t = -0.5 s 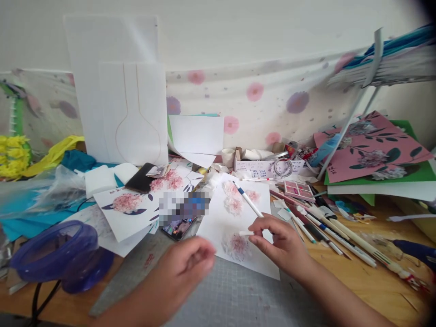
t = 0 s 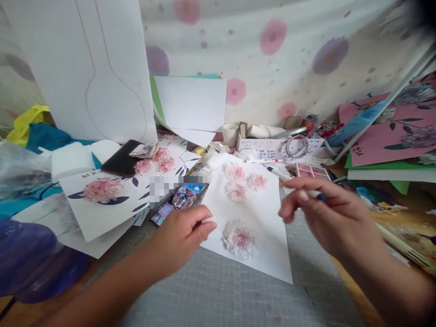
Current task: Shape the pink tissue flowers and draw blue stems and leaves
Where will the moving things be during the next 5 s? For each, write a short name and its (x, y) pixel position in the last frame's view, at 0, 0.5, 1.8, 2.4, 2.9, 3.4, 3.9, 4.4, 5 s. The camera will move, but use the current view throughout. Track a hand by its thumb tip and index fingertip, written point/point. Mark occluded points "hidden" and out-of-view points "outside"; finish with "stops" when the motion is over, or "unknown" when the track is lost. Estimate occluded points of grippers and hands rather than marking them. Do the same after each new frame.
white and blue marker pen: (297, 184) (251, 215) (251, 218) (249, 217) (254, 214) (253, 212) (257, 209) (258, 226) (260, 217)
small white pen cap: (208, 219) (219, 284) (218, 286) (219, 282) (216, 285) (215, 288) (215, 288) (214, 287) (212, 283)
left hand: (217, 225)/(205, 241) (204, 286)/(208, 281) (203, 287)/(212, 277) (204, 289)/(211, 277) (201, 284)/(211, 273) (204, 285)/(206, 277) (204, 286)/(205, 277) (198, 283)/(207, 273) (198, 285)/(207, 275)
right hand: (296, 194)/(286, 186) (259, 202)/(255, 208) (259, 207)/(254, 212) (256, 210)/(251, 214) (261, 202)/(257, 210) (260, 202)/(257, 206) (263, 199)/(261, 204) (264, 229)/(253, 217) (267, 212)/(261, 213)

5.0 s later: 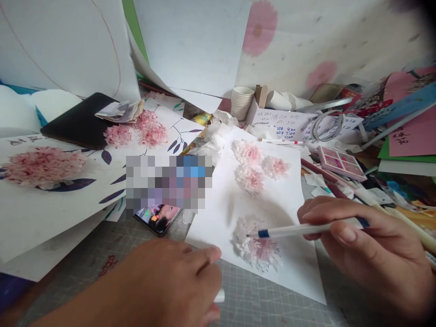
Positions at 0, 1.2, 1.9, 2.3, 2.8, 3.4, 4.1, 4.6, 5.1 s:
white and blue marker pen: (308, 229) (306, 227) (316, 238) (301, 237) (308, 228) (299, 217) (295, 208) (290, 217) (297, 208)
small white pen cap: (219, 296) (216, 297) (215, 297) (215, 296) (212, 297) stops
left hand: (200, 299)/(211, 283) (197, 301)/(211, 287) (199, 301)/(212, 286) (200, 300)/(212, 284) (193, 297)/(209, 282) (186, 290)/(205, 286) (191, 295)/(207, 286) (194, 297)/(206, 288) (183, 292)/(202, 288)
right hand: (321, 222)/(309, 222) (321, 214)/(308, 222) (323, 217)/(314, 229) (316, 218)/(306, 228) (320, 209)/(310, 220) (316, 199)/(305, 207) (312, 194)/(301, 203) (308, 198)/(296, 200) (311, 186)/(302, 199)

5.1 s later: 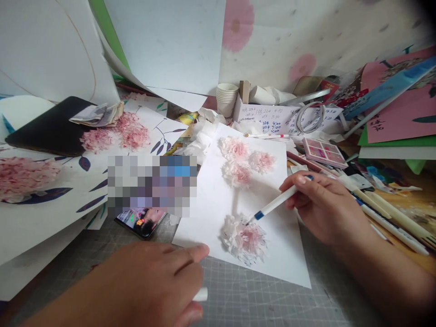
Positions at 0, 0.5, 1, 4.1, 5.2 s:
white and blue marker pen: (279, 200) (279, 212) (283, 197) hidden (330, 176)
small white pen cap: (200, 294) (200, 295) (197, 293) hidden (292, 224)

